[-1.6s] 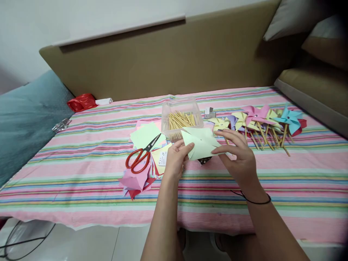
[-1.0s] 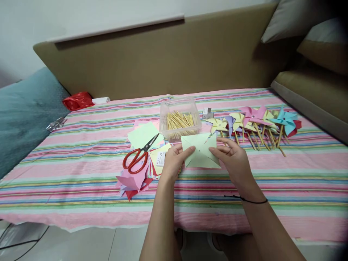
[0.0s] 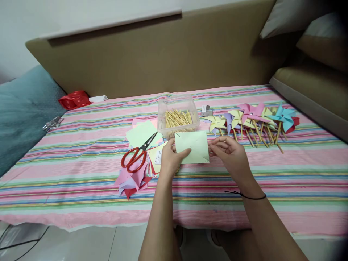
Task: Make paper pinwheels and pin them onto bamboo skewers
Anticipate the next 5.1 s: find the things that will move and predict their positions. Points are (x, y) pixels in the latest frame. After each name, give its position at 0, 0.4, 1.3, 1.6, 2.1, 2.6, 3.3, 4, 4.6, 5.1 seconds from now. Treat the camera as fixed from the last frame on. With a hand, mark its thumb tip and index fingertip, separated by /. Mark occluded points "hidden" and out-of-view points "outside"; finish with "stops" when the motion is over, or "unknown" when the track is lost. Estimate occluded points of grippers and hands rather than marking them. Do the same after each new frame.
light green pinwheel paper: (192, 147) (190, 147) (194, 148) (195, 149) (194, 148) (195, 147) (194, 160) (198, 163) (196, 161) (196, 159)
left hand: (193, 149)/(184, 140) (192, 148)/(184, 138) (195, 146)/(190, 139) (196, 146)/(190, 141) (194, 146)/(186, 139) (195, 145)/(189, 138) (189, 147)/(182, 140) (197, 157)/(191, 145) (198, 153)/(190, 151) (199, 151)/(190, 149)
right hand: (210, 146)/(213, 145) (204, 152)/(202, 151) (198, 149)/(200, 150) (197, 150)/(200, 151) (199, 147)/(208, 131) (200, 145)/(213, 130) (196, 157)/(205, 135) (198, 159)/(202, 138) (198, 157)/(204, 136) (197, 155)/(205, 135)

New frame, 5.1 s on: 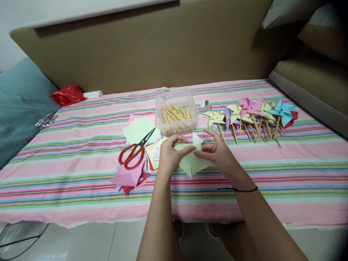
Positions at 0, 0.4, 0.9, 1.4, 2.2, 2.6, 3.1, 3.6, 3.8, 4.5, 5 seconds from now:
light green pinwheel paper: (194, 154) (194, 154) (196, 146) (195, 147) (202, 142) (199, 143) (201, 142) (200, 144) (200, 144) (198, 146) (197, 147)
left hand: (197, 146)/(188, 144) (197, 147)/(188, 143) (197, 144)/(184, 134) (196, 144)/(181, 136) (190, 145)/(188, 138) (192, 141)/(184, 135) (195, 143)/(198, 141) (201, 145)/(190, 141) (202, 147)/(190, 141) (200, 144)/(188, 142) (199, 146)/(184, 141)
right hand: (195, 151)/(203, 130) (195, 150)/(202, 131) (201, 141)/(211, 129) (198, 143)/(209, 129) (205, 138)/(218, 130) (203, 140)/(216, 129) (204, 138)/(218, 130) (202, 140)/(216, 129) (201, 141)/(215, 129) (199, 142)/(211, 130) (199, 143)/(210, 130)

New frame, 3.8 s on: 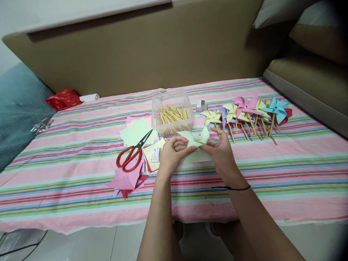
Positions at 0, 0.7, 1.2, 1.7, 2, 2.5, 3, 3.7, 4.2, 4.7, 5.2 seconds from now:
light green pinwheel paper: (196, 145) (194, 147) (194, 147) (193, 148) (193, 148) (192, 150) (175, 139) (183, 137) (192, 137) stops
left hand: (198, 148)/(187, 142) (196, 144)/(184, 143) (195, 146)/(181, 142) (193, 146)/(179, 142) (192, 146)/(178, 142) (193, 147)/(177, 139) (172, 136)/(158, 137) (183, 137)/(168, 138) (193, 138)/(174, 137) stops
right hand: (197, 142)/(211, 129) (195, 143)/(207, 130) (195, 144)/(207, 130) (195, 144)/(206, 129) (194, 145)/(206, 129) (194, 146)/(204, 130) (197, 143)/(193, 131) (192, 142)/(192, 142) (196, 140)/(202, 139) (198, 139)/(216, 128) (197, 139)/(213, 127)

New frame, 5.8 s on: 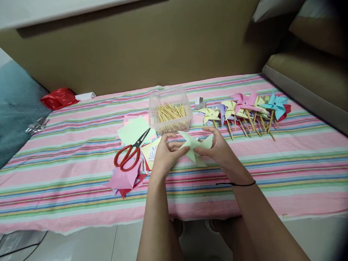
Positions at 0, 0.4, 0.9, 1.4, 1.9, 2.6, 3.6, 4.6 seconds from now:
light green pinwheel paper: (194, 146) (192, 147) (191, 144) (190, 143) (190, 146) (164, 141) (170, 141) (182, 139)
left hand: (191, 146)/(176, 138) (192, 149)/(176, 138) (191, 146)/(173, 137) (191, 146)/(174, 136) (189, 149)/(174, 137) (164, 140)/(146, 136) (168, 139)/(150, 136) (181, 141)/(162, 135)
right hand: (194, 148)/(203, 130) (192, 151)/(200, 132) (192, 145)/(203, 126) (191, 145)/(202, 126) (190, 148)/(201, 128) (200, 143)/(200, 146) (197, 147)/(193, 150) (190, 145)/(189, 143)

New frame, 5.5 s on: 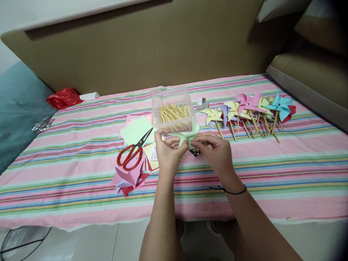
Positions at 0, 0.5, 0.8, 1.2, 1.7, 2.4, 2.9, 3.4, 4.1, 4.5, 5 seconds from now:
light green pinwheel paper: (187, 138) (188, 139) (189, 139) (191, 139) (193, 140) (195, 143) (191, 140) (193, 139) (146, 142) stops
left hand: (189, 141)/(169, 134) (190, 142)/(170, 134) (190, 141)/(170, 134) (192, 142)/(171, 134) (192, 143)/(172, 133) (194, 144)/(173, 133) (191, 142)/(171, 133) (195, 143)/(176, 133) (145, 139)/(139, 139) (141, 139)/(137, 138) (139, 139)/(134, 137)
right hand: (193, 142)/(192, 143) (193, 142)/(193, 143) (192, 143)/(198, 141) (193, 143)/(206, 123) (194, 143)/(208, 121) (194, 145)/(209, 123) (194, 144)/(209, 120) (195, 143)/(207, 125) (192, 130)/(199, 124) (173, 114)/(170, 115) (170, 112)/(169, 112)

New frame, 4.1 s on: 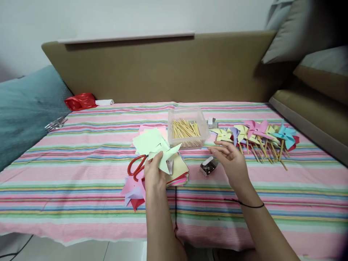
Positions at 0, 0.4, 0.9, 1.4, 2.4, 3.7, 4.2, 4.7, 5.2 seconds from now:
light green pinwheel paper: (164, 154) (163, 154) (164, 152) (175, 154) (207, 166) stops
bamboo skewer: hidden hidden (186, 126) (223, 121) (220, 169) (226, 169) stops
left hand: (164, 151)/(158, 150) (162, 150)/(156, 149) (161, 151)/(152, 147) (173, 151)/(162, 145) (206, 158)/(188, 138) (205, 158)/(186, 140) (203, 156)/(187, 142) (207, 160)/(187, 144) (209, 161)/(185, 141)
right hand: (212, 148)/(216, 143) (189, 129)/(185, 130) (185, 127)/(184, 127) (218, 125)/(215, 123) (214, 164)/(209, 165) (220, 167)/(212, 168) (219, 167)/(213, 171) (218, 166)/(212, 169) (219, 167)/(211, 168)

